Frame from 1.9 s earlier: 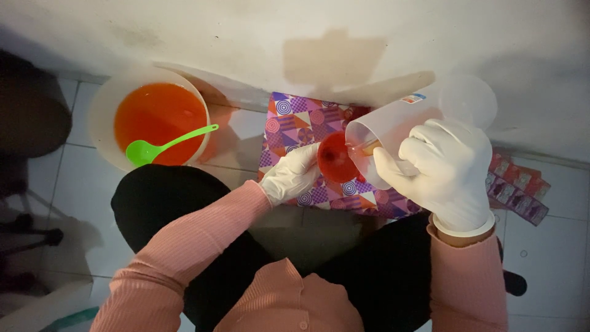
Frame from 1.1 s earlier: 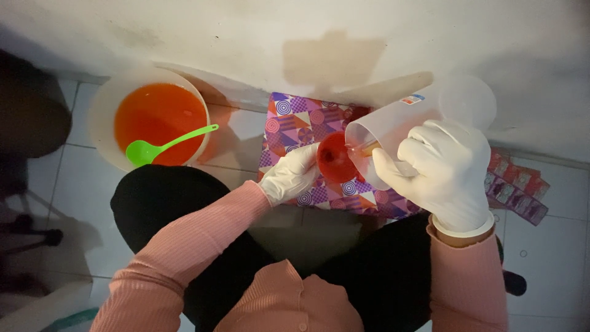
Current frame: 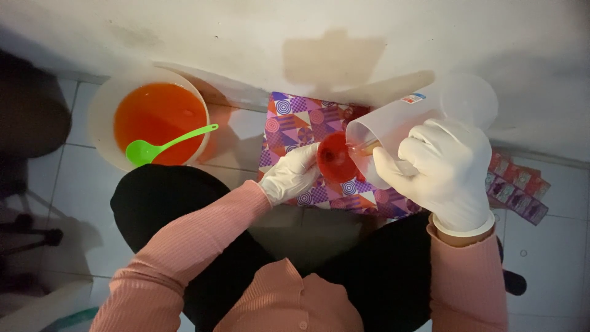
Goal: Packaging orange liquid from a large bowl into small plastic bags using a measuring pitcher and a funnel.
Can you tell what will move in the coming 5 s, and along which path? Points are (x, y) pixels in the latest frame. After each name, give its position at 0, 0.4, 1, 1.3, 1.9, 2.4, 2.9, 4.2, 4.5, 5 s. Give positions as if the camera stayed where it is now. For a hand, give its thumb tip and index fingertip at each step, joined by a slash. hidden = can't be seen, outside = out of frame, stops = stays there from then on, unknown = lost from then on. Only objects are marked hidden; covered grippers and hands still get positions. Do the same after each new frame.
clear plastic measuring pitcher: (416, 124) (416, 124) (415, 124) (415, 123) (415, 123) (415, 124) (417, 124) (417, 123) (419, 119) (390, 108)
red plastic funnel: (336, 158) (336, 158) (337, 158) (337, 157) (337, 157) (336, 158) (337, 159) (337, 158) (334, 148) (307, 103)
left hand: (328, 160)/(337, 160) (328, 153)/(337, 161) (328, 160)/(337, 155) (328, 160)/(337, 159) (328, 160)/(338, 155) (326, 161)/(339, 155) (325, 161)/(337, 159) (325, 163)/(338, 158) (322, 158)/(329, 152) (307, 125)/(316, 117)
right hand: (391, 133)/(433, 175) (389, 134)/(430, 175) (383, 135)/(429, 173) (385, 133)/(430, 175) (392, 133)/(431, 176) (388, 134)/(429, 177) (387, 133)/(430, 177) (391, 135)/(427, 178) (391, 135)/(427, 176) (447, 82)/(455, 96)

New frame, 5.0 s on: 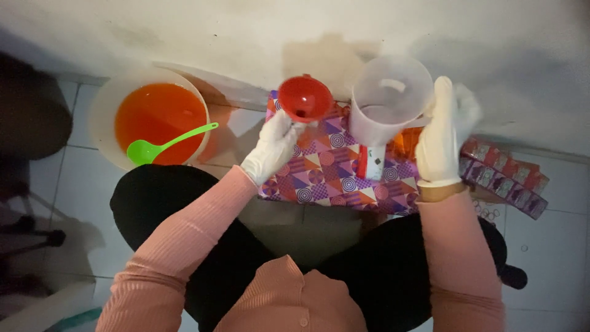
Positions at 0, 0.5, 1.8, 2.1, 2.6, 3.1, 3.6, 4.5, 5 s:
clear plastic measuring pitcher: (387, 101) (337, 123) (333, 122) (333, 122) (333, 122) (333, 122) (333, 122) (333, 122) (332, 113)
red plastic funnel: (305, 98) (266, 83) (308, 106) (351, 99) (304, 144) (284, 113) (292, 117) stops
small plastic bag of orange liquid: hidden (278, 137) (283, 166) (277, 156) (267, 137) (255, 144) (272, 152) (370, 169) (375, 142)
left hand: (306, 121)/(315, 114) (276, 99)/(281, 88) (296, 131)/(303, 111) (282, 131)/(300, 128) (253, 111)/(269, 107) (246, 116)/(261, 114) (268, 126)/(281, 123) (343, 163)/(348, 137) (362, 162)/(342, 139)
right hand: (443, 75)/(451, 89) (374, 120)/(372, 135) (329, 123)/(317, 116) (359, 127)/(353, 115) (312, 163)/(316, 158) (294, 133)/(291, 132) (286, 132)/(294, 126) (376, 161)/(377, 159) (385, 132)/(382, 130)

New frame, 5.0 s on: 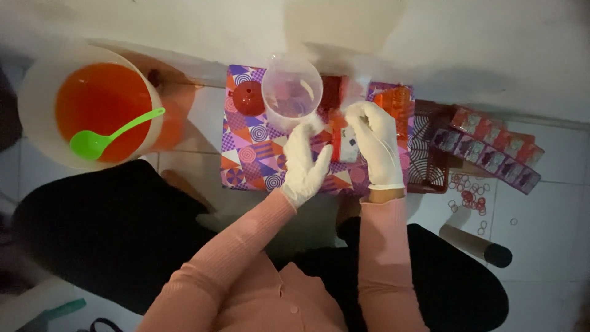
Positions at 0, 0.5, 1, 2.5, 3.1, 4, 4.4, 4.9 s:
clear plastic measuring pitcher: (292, 92) (263, 124) (262, 124) (16, 120) outside outside outside outside
small plastic bag of orange liquid: (337, 125) (308, 114) (305, 94) (277, 99) stops
green plastic ladle: (112, 136) (112, 136) (112, 136) (112, 136) (117, 126) (75, 93) (93, 93) (91, 103)
left hand: (331, 146)/(309, 121) (248, 163)/(252, 164) (248, 163)/(251, 161) outside outside outside outside outside
right hand: (350, 113)/(348, 110) (318, 86)/(310, 89) (314, 68)/(312, 70) (176, 98)/(166, 91) (174, 122)/(183, 118) (138, 108)/(141, 97) (156, 124)/(143, 111) (151, 104)/(152, 98)

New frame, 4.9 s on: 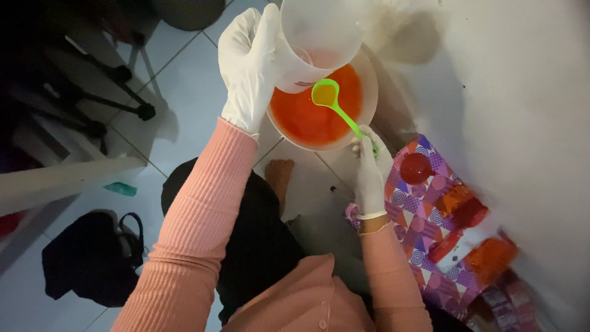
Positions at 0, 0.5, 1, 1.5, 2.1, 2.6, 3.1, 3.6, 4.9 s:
clear plastic measuring pitcher: (318, 39) (319, 42) (321, 52) (339, 73) (343, 72) stops
green plastic ladle: (339, 112) (376, 114) (427, 113) (445, 85) (428, 80) (429, 81) (425, 82) (422, 83) (417, 81)
left hand: (272, 15)/(255, 52) (277, 28)/(257, 56) (282, 32)/(270, 62) (304, 54)/(295, 77) (310, 49)/(308, 75) (312, 50)/(306, 76) (312, 50)/(306, 76) (313, 52)/(302, 76) (314, 49)/(308, 75)
right hand: (364, 136)/(362, 127) (413, 149)/(407, 132) (497, 167)/(478, 153) (528, 156)/(508, 139) (504, 154)/(493, 142) (505, 153)/(485, 137) (500, 157)/(481, 139) (490, 159)/(473, 139) (480, 161)/(464, 139)

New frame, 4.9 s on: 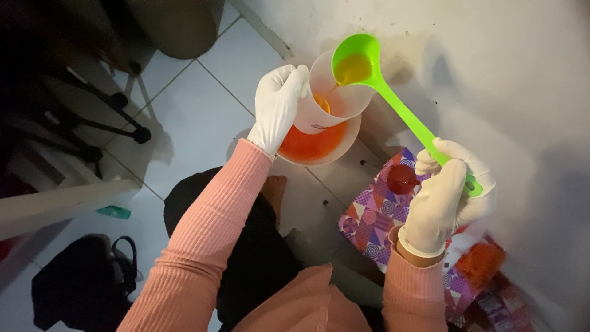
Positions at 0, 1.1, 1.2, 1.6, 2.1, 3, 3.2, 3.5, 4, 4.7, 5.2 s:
clear plastic measuring pitcher: (332, 92) (330, 92) (330, 92) (329, 92) (331, 92) (328, 87) (327, 88) (322, 86) (311, 78) stops
green plastic ladle: (390, 99) (390, 93) (389, 94) (387, 98) (381, 105) (353, 122) (355, 120) (401, 109) (359, 114) (334, 117) (334, 125)
left hand: (302, 74)/(298, 96) (300, 75)/(293, 96) (301, 74)/(292, 95) (304, 71)/(307, 89) (302, 73)/(305, 91) (297, 75)/(282, 93) (296, 75)/(284, 93) (293, 57)/(271, 89) (258, 51)/(259, 86) (262, 50)/(260, 84) (262, 50)/(265, 82)
right hand: (453, 166)/(437, 147) (444, 169)/(428, 153) (443, 168)/(428, 151) (428, 166)/(416, 155) (414, 169)/(402, 161) (365, 193)/(355, 185) (371, 195)/(363, 183) (466, 195)/(443, 170) (370, 156)/(366, 143) (337, 155)/(335, 143) (351, 155)/(348, 147)

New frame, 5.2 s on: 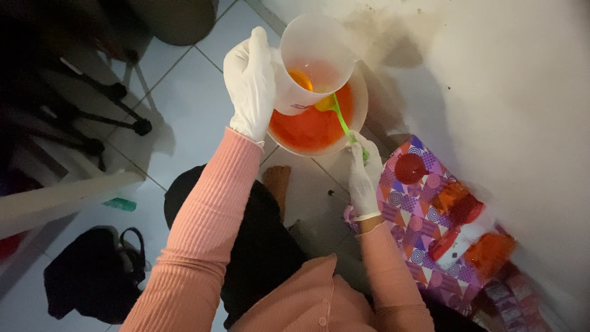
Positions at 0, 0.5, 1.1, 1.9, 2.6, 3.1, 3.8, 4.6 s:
clear plastic measuring pitcher: (312, 64) (309, 65) (311, 63) (326, 73) stops
green plastic ladle: (338, 113) (347, 125) (392, 119) (425, 92) (409, 88) (404, 89) stops
left hand: (259, 35)/(263, 71) (259, 41)/(253, 76) (262, 38)/(259, 75) (292, 57)/(270, 74) (293, 59)/(278, 78) (292, 56)/(281, 79) (291, 55)/(288, 79) (294, 60)/(278, 77)
right hand: (356, 146)/(354, 137) (388, 149)/(375, 139) (447, 166)/(437, 153) (511, 165)/(497, 155) (483, 162)/(471, 151) (480, 164)/(467, 152) (480, 166)/(467, 151) (477, 168)/(465, 154)

